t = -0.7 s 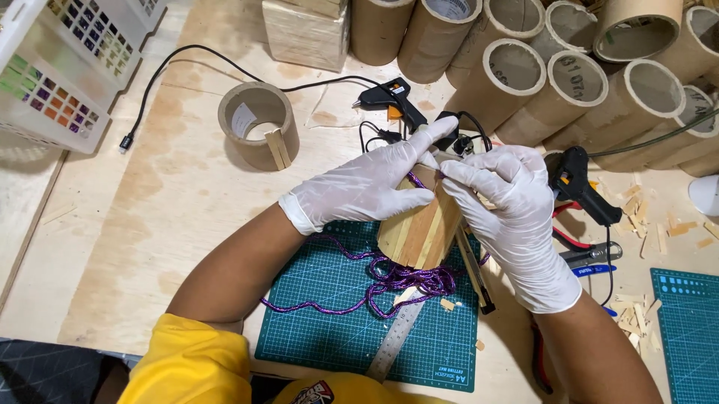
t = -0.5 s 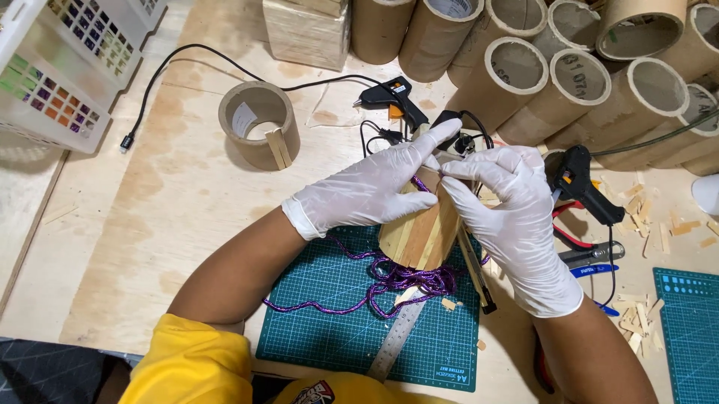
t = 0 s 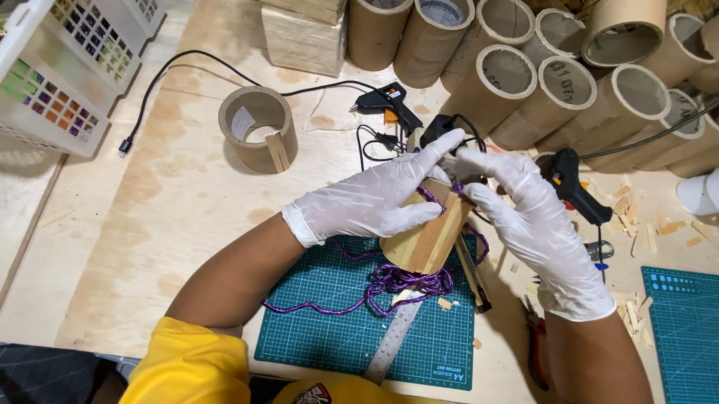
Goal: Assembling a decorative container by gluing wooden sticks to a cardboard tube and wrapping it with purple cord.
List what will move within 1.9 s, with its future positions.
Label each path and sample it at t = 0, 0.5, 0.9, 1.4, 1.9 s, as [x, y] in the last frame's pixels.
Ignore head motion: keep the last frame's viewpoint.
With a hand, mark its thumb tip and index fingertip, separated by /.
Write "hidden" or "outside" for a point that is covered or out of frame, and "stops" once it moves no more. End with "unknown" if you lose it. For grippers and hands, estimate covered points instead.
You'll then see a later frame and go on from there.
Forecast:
cardboard tube clad in wooden sticks: [428, 224] [424, 228] [422, 234] stops
left hand: [438, 210]/[468, 126] [437, 204]/[462, 155] [458, 219]/[457, 138] [449, 238]/[455, 136] [448, 229]/[469, 145]
right hand: [466, 185]/[458, 155] [452, 187]/[458, 178] [436, 201]/[448, 208] [433, 218]/[447, 216] [490, 190]/[466, 182]

